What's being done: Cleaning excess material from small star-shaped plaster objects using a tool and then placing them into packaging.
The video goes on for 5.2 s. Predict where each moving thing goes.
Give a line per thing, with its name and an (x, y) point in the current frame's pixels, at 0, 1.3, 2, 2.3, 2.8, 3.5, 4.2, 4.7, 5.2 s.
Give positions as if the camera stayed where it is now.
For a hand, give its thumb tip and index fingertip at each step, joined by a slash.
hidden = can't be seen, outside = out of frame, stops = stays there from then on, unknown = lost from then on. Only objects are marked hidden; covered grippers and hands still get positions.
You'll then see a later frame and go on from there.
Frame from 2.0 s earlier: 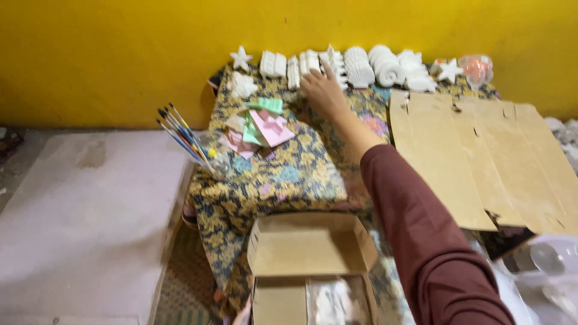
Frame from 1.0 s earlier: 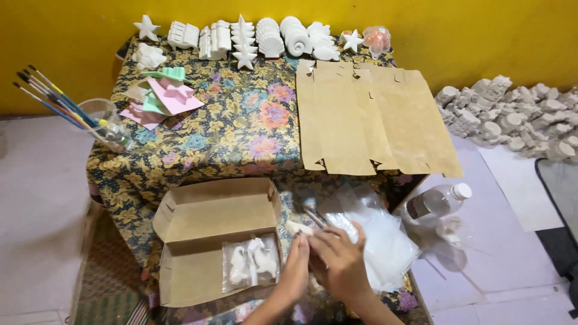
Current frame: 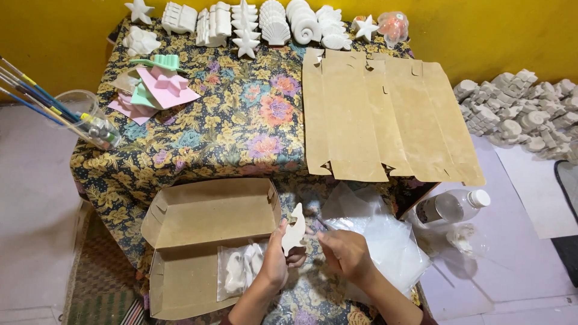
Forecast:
white plaster dolphin figure: (294, 230) (300, 241) (303, 240) (303, 242) (305, 244) (300, 234) (304, 233) (306, 236) (309, 238)
small flat sanding stick: (315, 234) (317, 237) (318, 241) (315, 237) (316, 237) (304, 252) (313, 245) stops
left hand: (283, 221)/(307, 239) (292, 228)/(307, 244) (296, 229)/(313, 238) (300, 230)/(310, 251) (301, 232)/(315, 249) (291, 226)/(310, 241) (293, 227)/(306, 223) (298, 228)/(318, 251) (300, 232)/(306, 224)
right hand: (322, 241)/(318, 236) (322, 247)/(318, 238) (323, 244)/(320, 236) (326, 239)/(322, 231) (324, 242)/(322, 232) (317, 253)/(306, 249) (325, 252)/(315, 244) (328, 252)/(313, 243) (331, 251)/(315, 242)

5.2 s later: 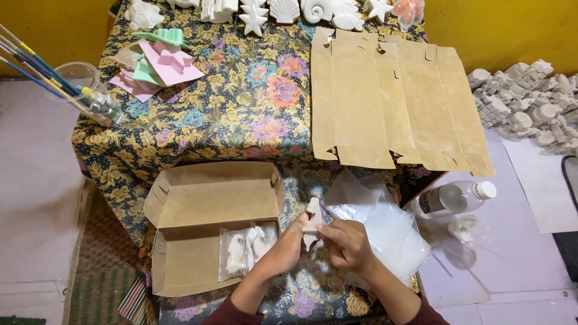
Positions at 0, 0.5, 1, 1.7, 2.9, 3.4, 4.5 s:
white plaster dolphin figure: (312, 224) (312, 226) (312, 225) (309, 225) (312, 230) (312, 229) (302, 217)
small flat sanding stick: (313, 229) (316, 225) (310, 243) (319, 223) (320, 232) (325, 219) (315, 231)
left hand: (303, 217)/(308, 210) (304, 218)/(307, 210) (303, 216)/(306, 211) (301, 210)/(326, 202) (310, 216)/(333, 218) (305, 214)/(326, 217) (290, 206)/(313, 227)
right hand: (333, 237)/(318, 227) (331, 233)/(320, 224) (327, 238)/(316, 238) (334, 227)/(326, 222) (332, 231)/(325, 228) (334, 226)/(330, 220) (325, 238)/(315, 230)

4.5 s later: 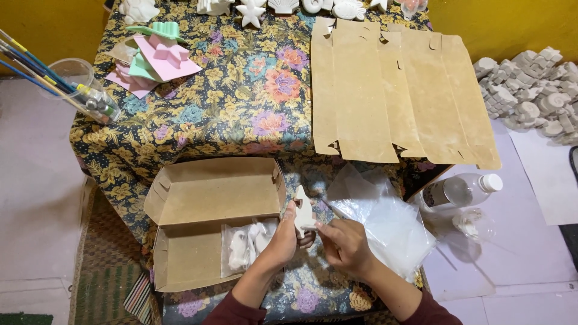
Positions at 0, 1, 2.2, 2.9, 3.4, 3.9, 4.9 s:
white plaster dolphin figure: (303, 213) (303, 211) (308, 227) (313, 213) (320, 215) (315, 201) (315, 203)
small flat sanding stick: (317, 227) (315, 225) (329, 214) (329, 235) (351, 207) (321, 210) (319, 214)
left hand: (291, 202)/(315, 223) (293, 200)/(318, 202) (305, 210)/(323, 227) (309, 210)/(320, 219) (326, 224)/(328, 212) (294, 204)/(318, 208) (294, 207)/(320, 201)
right hand: (327, 234)/(316, 226) (332, 236)/(318, 224) (337, 221)/(335, 215) (322, 241)/(333, 216) (338, 216)/(334, 212) (331, 219)/(330, 212) (331, 220)/(327, 216)

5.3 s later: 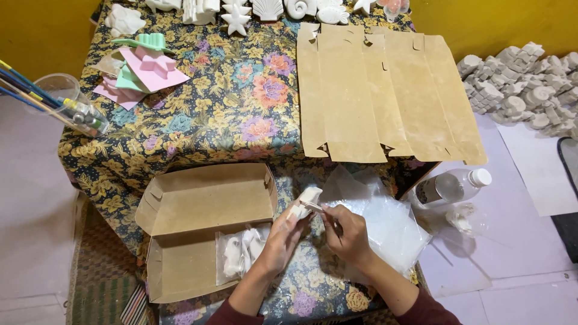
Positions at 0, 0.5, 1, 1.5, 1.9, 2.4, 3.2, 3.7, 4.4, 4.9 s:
white plaster dolphin figure: (305, 204) (309, 214) (314, 217) (315, 219) (313, 219) (305, 220) (310, 228) (311, 229) (310, 232) (307, 224)
small flat sanding stick: (313, 208) (323, 206) (324, 210) (329, 198) (326, 204) (330, 212) (323, 217) (323, 218) (317, 218) (317, 214)
left hand: (296, 215)/(307, 196) (315, 237)/(313, 199) (320, 239)/(318, 199) (319, 244)/(320, 203) (320, 233)/(317, 198) (302, 213)/(312, 217) (306, 216)/(316, 230) (306, 218)/(316, 221) (304, 220)/(311, 231) (301, 215)/(313, 229)
right hand: (326, 220)/(323, 212) (330, 215)/(330, 207) (332, 215)/(329, 208) (338, 208)/(336, 198) (330, 213)/(329, 204) (335, 215)/(333, 211) (329, 218)/(330, 217) (333, 220)/(328, 218) (325, 226)/(321, 219) (320, 221)/(317, 215)

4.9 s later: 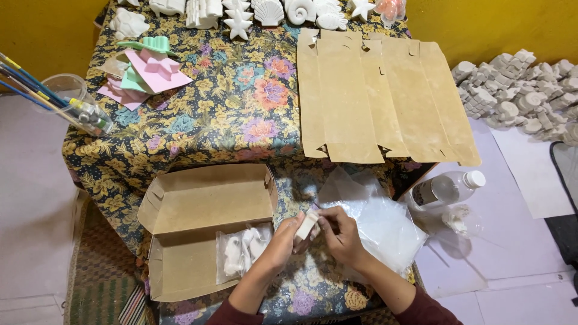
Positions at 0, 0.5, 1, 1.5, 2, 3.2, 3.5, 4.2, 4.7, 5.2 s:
white plaster dolphin figure: (307, 225) (306, 220) (303, 225) (300, 227) (301, 224) (299, 225) (300, 225) (298, 222) (296, 227) (297, 227)
small flat sanding stick: (317, 214) (322, 212) (308, 225) (304, 216) (306, 236) (311, 225) (310, 227) (328, 198) (317, 210) (310, 211)
left hand: (301, 215)/(312, 230) (309, 222)/(311, 219) (292, 206)/(313, 240) (288, 206)/(311, 236) (288, 205)/(317, 228) (285, 206)/(305, 237) (287, 206)/(311, 232) (285, 206)/(308, 232) (285, 205)/(312, 218) (285, 206)/(309, 213)
right hand: (320, 221)/(317, 215) (326, 217)/(322, 208) (321, 227)/(307, 220) (321, 227)/(312, 217) (322, 239)/(301, 234) (328, 230)/(309, 220) (327, 229)/(309, 221) (334, 210)/(332, 198) (323, 219)/(324, 210) (330, 217)/(317, 207)

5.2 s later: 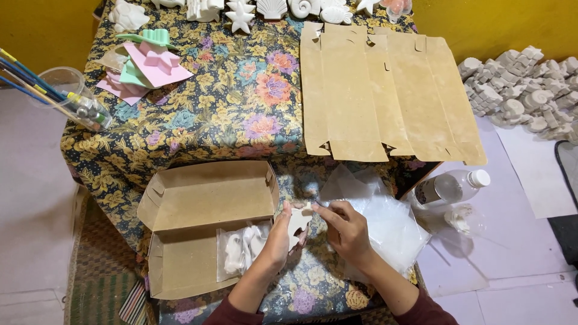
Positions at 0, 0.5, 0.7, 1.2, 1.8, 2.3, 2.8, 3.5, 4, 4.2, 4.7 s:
small flat sanding stick: (312, 209) (311, 210) (308, 222) (310, 222) (309, 213) (305, 218) (297, 234) (305, 228) (317, 204) (327, 204) (315, 210)
right hand: (331, 215)/(318, 205) (333, 216)/(316, 209) (327, 223)/(311, 218) (319, 230)/(309, 221) (321, 226)/(315, 212) (317, 229)/(310, 217) (308, 241)/(302, 228) (322, 232)/(310, 221) (331, 219)/(321, 205) (340, 217)/(330, 204) (333, 222)/(323, 209)

